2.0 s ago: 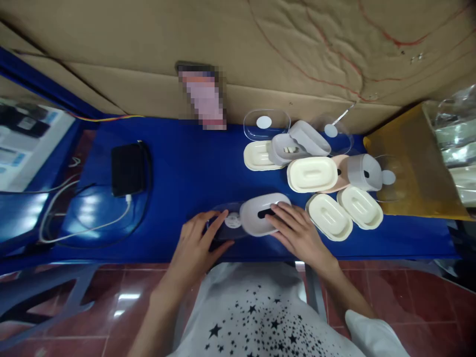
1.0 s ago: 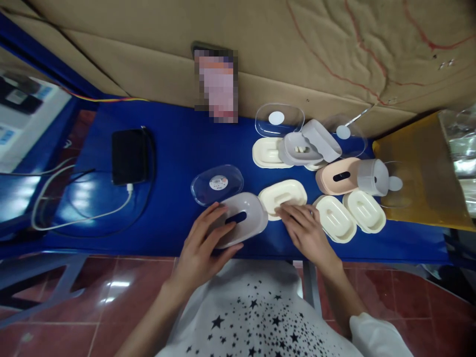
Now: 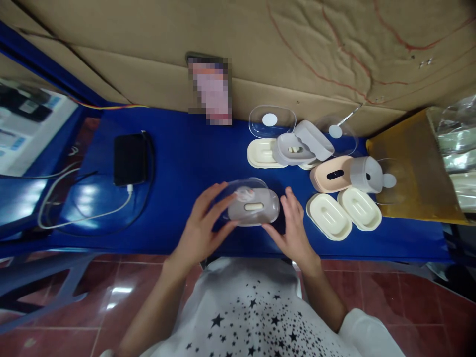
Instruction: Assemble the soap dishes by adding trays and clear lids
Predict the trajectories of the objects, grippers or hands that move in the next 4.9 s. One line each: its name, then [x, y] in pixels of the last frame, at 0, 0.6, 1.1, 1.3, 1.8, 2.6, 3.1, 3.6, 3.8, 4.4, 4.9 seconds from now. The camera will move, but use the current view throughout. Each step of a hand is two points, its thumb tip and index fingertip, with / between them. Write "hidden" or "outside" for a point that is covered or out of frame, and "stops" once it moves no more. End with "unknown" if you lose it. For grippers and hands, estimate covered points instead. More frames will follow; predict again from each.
grey slotted tray: [254, 207] [252, 210] [253, 209] [254, 209] [256, 209] [252, 209] [222, 200] [170, 177] stops
clear lid with sticker: [242, 196] [253, 207] [254, 207] [255, 207] [258, 207] [253, 207] [221, 198] [168, 174] stops
grey slotted tray: [294, 150] [294, 150] [294, 150] [294, 150] [294, 150] [294, 150] [294, 150] [267, 208] [261, 216] [265, 227] [235, 232]
cream soap dish base: [263, 153] [263, 153] [263, 153] [263, 153] [263, 153] [263, 153] [263, 153] [263, 153] [266, 165] [263, 200] [265, 188]
left hand: [234, 217]/[236, 194] [244, 230]/[247, 206] [251, 228]/[249, 204] [252, 229]/[250, 202] [256, 230]/[253, 201] [249, 230]/[245, 197] [218, 217]/[208, 188] [241, 190]/[254, 173] [251, 178]/[255, 175] [249, 227]/[254, 214] [223, 255]/[225, 251]
right hand: [266, 223]/[280, 198] [271, 227]/[260, 211] [273, 224]/[269, 209] [274, 224]/[272, 209] [271, 225]/[269, 200] [268, 225]/[260, 208] [275, 197]/[280, 169] [260, 231]/[247, 216] [264, 242]/[252, 226] [288, 213]/[280, 201] [284, 202]/[279, 194]

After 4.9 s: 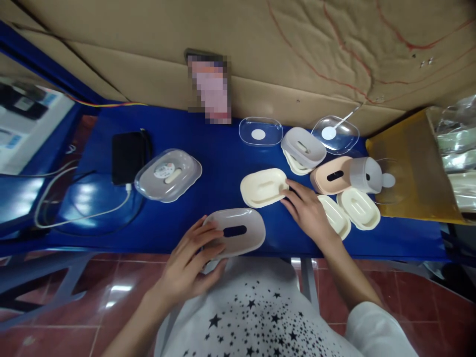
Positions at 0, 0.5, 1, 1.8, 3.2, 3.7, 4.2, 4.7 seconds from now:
grey slotted tray: [234, 232] [254, 203] [238, 203] [244, 216] [238, 212] [230, 213] [197, 191] [213, 185]
clear lid with sticker: [260, 132] [260, 132] [260, 132] [268, 184] [231, 210] [226, 211] [194, 190] [211, 184]
grey slotted tray: [303, 147] [303, 147] [303, 147] [303, 147] [303, 147] [303, 147] [282, 161] [280, 233]
left hand: [222, 254]/[224, 251] [248, 223]/[251, 217] [234, 224]/[236, 216] [236, 230]/[235, 202] [238, 228]/[234, 197] [237, 229]/[236, 201] [224, 220]/[217, 203] [265, 197]/[287, 182]
right hand: [283, 201]/[278, 193] [273, 220]/[268, 193] [270, 174]/[263, 150] [296, 160]/[286, 161] [252, 208]/[240, 192] [247, 218]/[237, 192] [281, 179]/[277, 165] [283, 251]/[273, 239]

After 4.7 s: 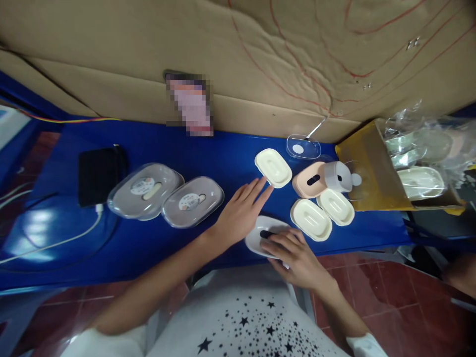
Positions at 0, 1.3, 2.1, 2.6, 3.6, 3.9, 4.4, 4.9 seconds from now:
grey slotted tray: [268, 236] [253, 218] [242, 182] stops
peach slotted tray: [311, 179] [311, 179] [312, 176] [265, 219] [234, 218] stops
cream soap dish base: [311, 219] [311, 219] [285, 228] hidden hidden hidden hidden hidden
grey slotted tray: [338, 177] [338, 177] [338, 177] [338, 177] [288, 217] [294, 218] [297, 218] [287, 219]
cream soap dish base: [336, 206] [336, 206] [336, 206] [336, 206] [336, 206] [319, 204] [300, 240] [289, 238]
left hand: [252, 204]/[272, 188] [239, 235]/[238, 209] [267, 243]/[280, 233] [253, 241]/[251, 216] [262, 254]/[272, 240] [275, 232]/[285, 227] [272, 229]/[281, 227] [272, 237]/[280, 232]
right hand: [274, 255]/[262, 245] [256, 240]/[246, 228] [308, 210]/[300, 189] [261, 243]/[246, 238] [303, 224]/[302, 205] [318, 221]/[314, 210] [301, 236]/[327, 213] [290, 244]/[288, 231]

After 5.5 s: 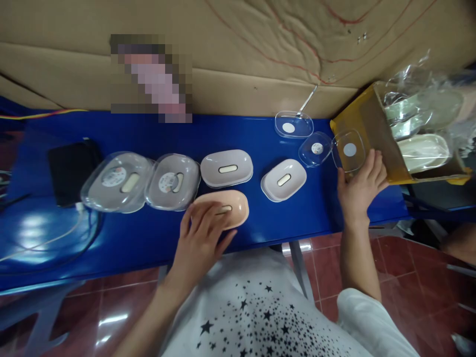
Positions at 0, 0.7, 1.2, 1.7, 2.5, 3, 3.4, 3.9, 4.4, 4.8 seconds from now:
grey slotted tray: [227, 169] [227, 169] [227, 169] [227, 169] [227, 169] [227, 169] [227, 169] [227, 169] [227, 169] [235, 182]
peach slotted tray: [222, 209] [245, 217] [238, 215] [232, 212] [242, 214] [248, 210] [249, 209] [248, 212] [279, 211] [319, 181]
clear lid with sticker: [349, 151] [340, 127] [290, 159] [225, 230] [245, 214] [250, 211] [251, 209] [250, 212] [284, 210] [323, 179]
left hand: [233, 228]/[235, 214] [249, 234]/[255, 219] [242, 235]/[231, 206] [230, 245]/[239, 235] [244, 239]/[243, 227] [240, 233]/[248, 224] [239, 232]/[250, 223] [232, 234]/[247, 226] [230, 210]/[235, 187] [231, 215]/[238, 203]
right hand: [339, 169]/[369, 150] [336, 139]/[356, 135] [313, 180]/[314, 172] [255, 259]/[249, 225] [266, 231]/[255, 211] [271, 227]/[257, 209] [272, 225]/[259, 207] [270, 226]/[256, 223] [296, 229]/[293, 216] [329, 193]/[335, 171]

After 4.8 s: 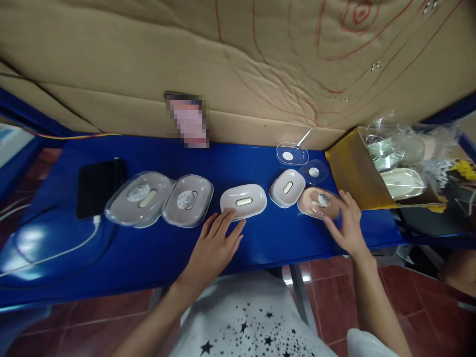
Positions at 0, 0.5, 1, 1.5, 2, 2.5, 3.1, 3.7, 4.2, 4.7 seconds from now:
grey slotted tray: [243, 201] [243, 217] [247, 226] [242, 228] [244, 211] [235, 186] stops
clear lid with sticker: [314, 172] [316, 171] [290, 195] [242, 224] [242, 209] [234, 184] stops
grey slotted tray: [287, 187] [287, 187] [287, 187] [287, 187] [282, 185] [257, 225] [241, 230] [245, 230] [257, 232] [246, 239]
clear lid with sticker: [292, 155] [292, 155] [292, 155] [292, 155] [292, 155] [292, 155] [282, 178] [248, 235] [260, 231] [259, 241]
left hand: [238, 232]/[245, 221] [229, 240]/[236, 230] [233, 249]/[236, 230] [234, 251]/[238, 234] [235, 231]/[238, 217] [248, 248]/[261, 235] [241, 268]/[236, 240] [248, 263]/[240, 236] [263, 256]/[258, 233] [253, 268]/[257, 241]
right hand: [328, 215]/[332, 195] [316, 182]/[312, 162] [290, 216]/[297, 178] [255, 245]/[245, 225] [271, 216]/[273, 188] [302, 227]/[273, 214] [290, 194]/[286, 191] [267, 247]/[266, 221] [284, 234]/[283, 210] [265, 261]/[265, 225]

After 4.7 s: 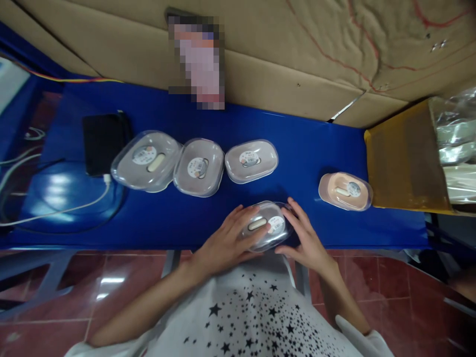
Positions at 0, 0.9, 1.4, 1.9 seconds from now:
clear lid with sticker: [271, 225] [259, 217] [259, 220] [264, 215]
left hand: [262, 249]/[270, 225] [247, 242]/[245, 208] [244, 244]/[241, 213] [253, 239]/[254, 207]
right hand: [274, 245]/[280, 210] [269, 235]/[262, 216] [267, 238]/[256, 226] [273, 234]/[263, 220]

